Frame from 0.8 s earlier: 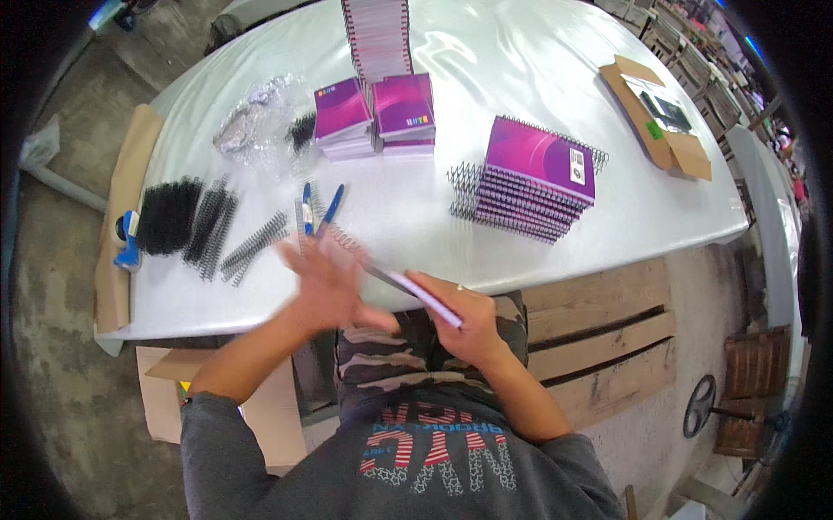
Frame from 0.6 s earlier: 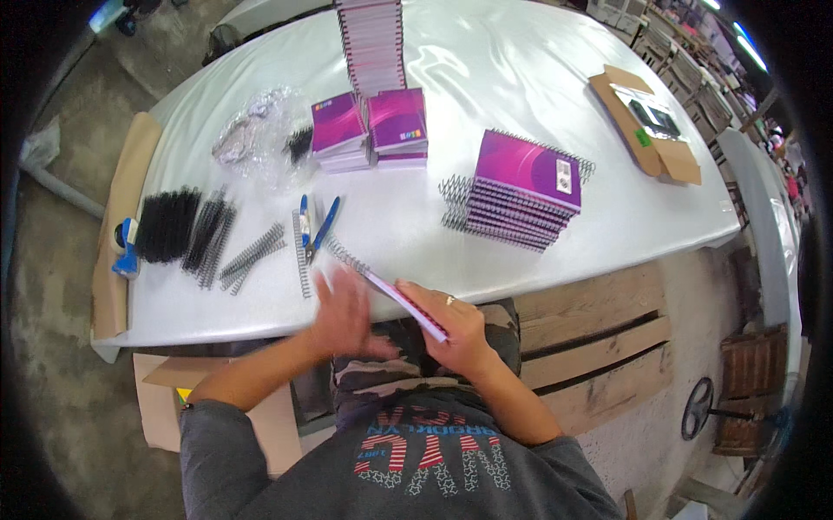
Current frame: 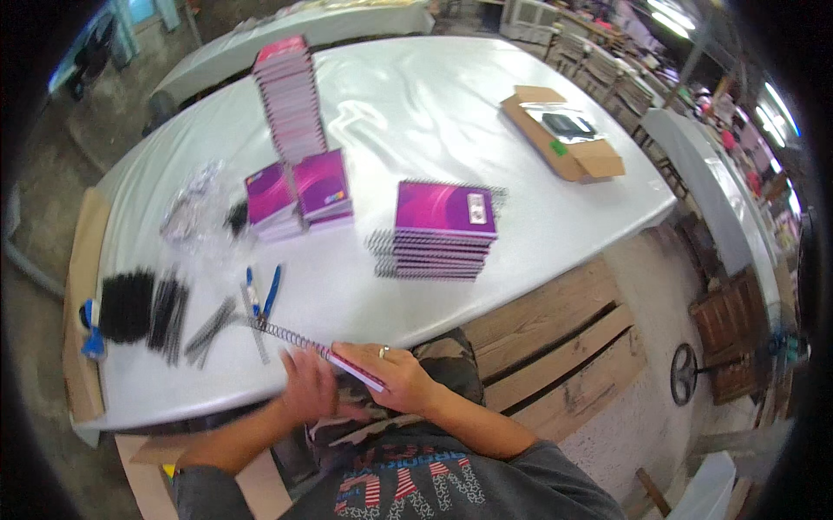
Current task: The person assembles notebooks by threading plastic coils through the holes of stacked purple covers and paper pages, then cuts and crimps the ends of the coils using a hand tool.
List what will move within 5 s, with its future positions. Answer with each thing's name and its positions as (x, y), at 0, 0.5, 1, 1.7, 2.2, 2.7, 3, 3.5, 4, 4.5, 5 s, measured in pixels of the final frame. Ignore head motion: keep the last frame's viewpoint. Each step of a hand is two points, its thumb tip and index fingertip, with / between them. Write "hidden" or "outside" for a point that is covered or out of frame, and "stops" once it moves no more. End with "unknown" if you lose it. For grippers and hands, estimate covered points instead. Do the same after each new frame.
purple notebook: (354, 369) (323, 380) (352, 366) (387, 378) (384, 376) (437, 263) (455, 164) (460, 196) (450, 205) stops
black plastic spiral coil: (289, 335) (280, 361) (328, 348) (404, 348) (405, 354) (459, 234) (433, 133) (459, 228) (447, 228) (441, 230) (441, 230)
purple notebook: (320, 182) (320, 182) (320, 182) (320, 182) (320, 182) (320, 182) (320, 182) (320, 182) (320, 182) (328, 172) (332, 335)
left hand: (339, 412)/(298, 354) (303, 396)/(343, 373) (376, 429)/(335, 363) (368, 351)/(374, 342) (368, 356)/(371, 347) (394, 239)/(387, 213) (438, 190)/(404, 172) (444, 243)/(446, 182) (438, 241)/(432, 216) (342, 193)/(336, 177) (278, 335)/(287, 310)
right hand: (358, 379)/(338, 351) (341, 390)/(320, 364) (344, 394)/(338, 343) (390, 360)/(388, 346) (388, 364)/(387, 348) (537, 257)/(550, 228) (548, 230)/(532, 202) (496, 172)/(487, 164) (498, 211)/(498, 194) (502, 231)/(521, 209) (378, 312)/(350, 318)

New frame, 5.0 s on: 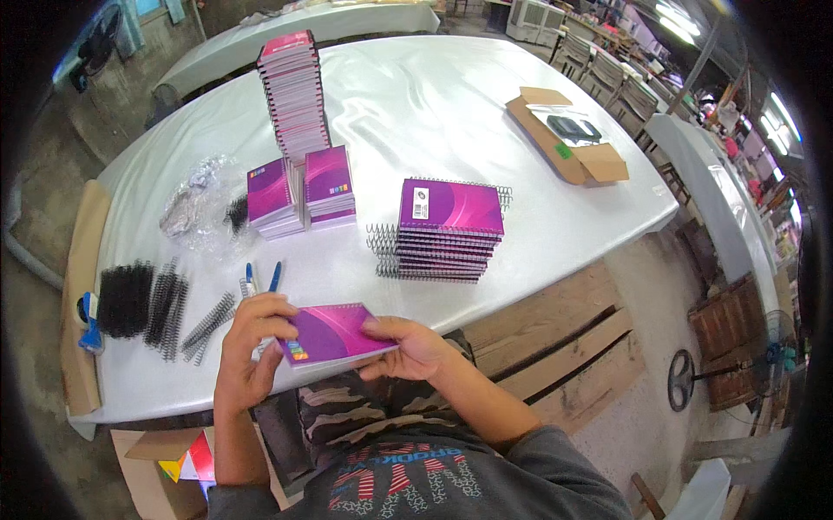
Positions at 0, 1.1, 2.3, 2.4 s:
purple notebook: (332, 333) (342, 318) stops
black plastic spiral coil: (246, 291) (236, 296) (290, 308) (290, 308)
left hand: (279, 332)/(288, 306) (246, 287)/(250, 285) (302, 316)/(295, 307) (303, 316)/(297, 306)
right hand: (379, 311)/(350, 316) (354, 324)/(337, 308) stops

